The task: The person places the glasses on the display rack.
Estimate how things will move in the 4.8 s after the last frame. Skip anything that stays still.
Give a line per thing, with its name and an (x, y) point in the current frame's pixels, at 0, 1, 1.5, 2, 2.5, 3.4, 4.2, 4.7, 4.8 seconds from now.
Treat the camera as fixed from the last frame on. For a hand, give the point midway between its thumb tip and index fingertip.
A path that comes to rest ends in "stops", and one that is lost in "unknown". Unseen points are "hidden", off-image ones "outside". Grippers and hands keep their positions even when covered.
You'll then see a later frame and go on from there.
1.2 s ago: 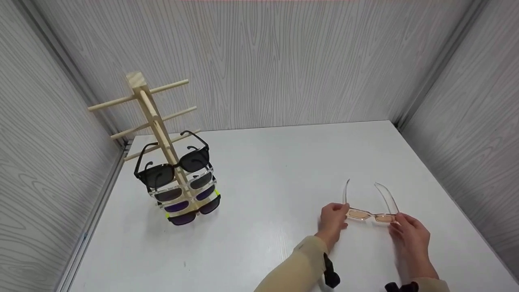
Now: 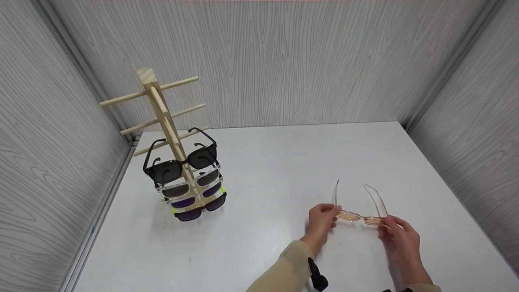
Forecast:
clear-framed glasses with orange lenses: (362, 217) (345, 214) (334, 212) (325, 212) (317, 211) (307, 210) (301, 200) (297, 192) (294, 190)
left hand: (334, 202) (317, 199) (307, 198) (297, 198) (288, 198) (277, 201) (268, 195) (262, 188) (260, 186)
right hand: (384, 211) (367, 207) (356, 205) (347, 204) (338, 201) (328, 196) (321, 185) (317, 176) (316, 174)

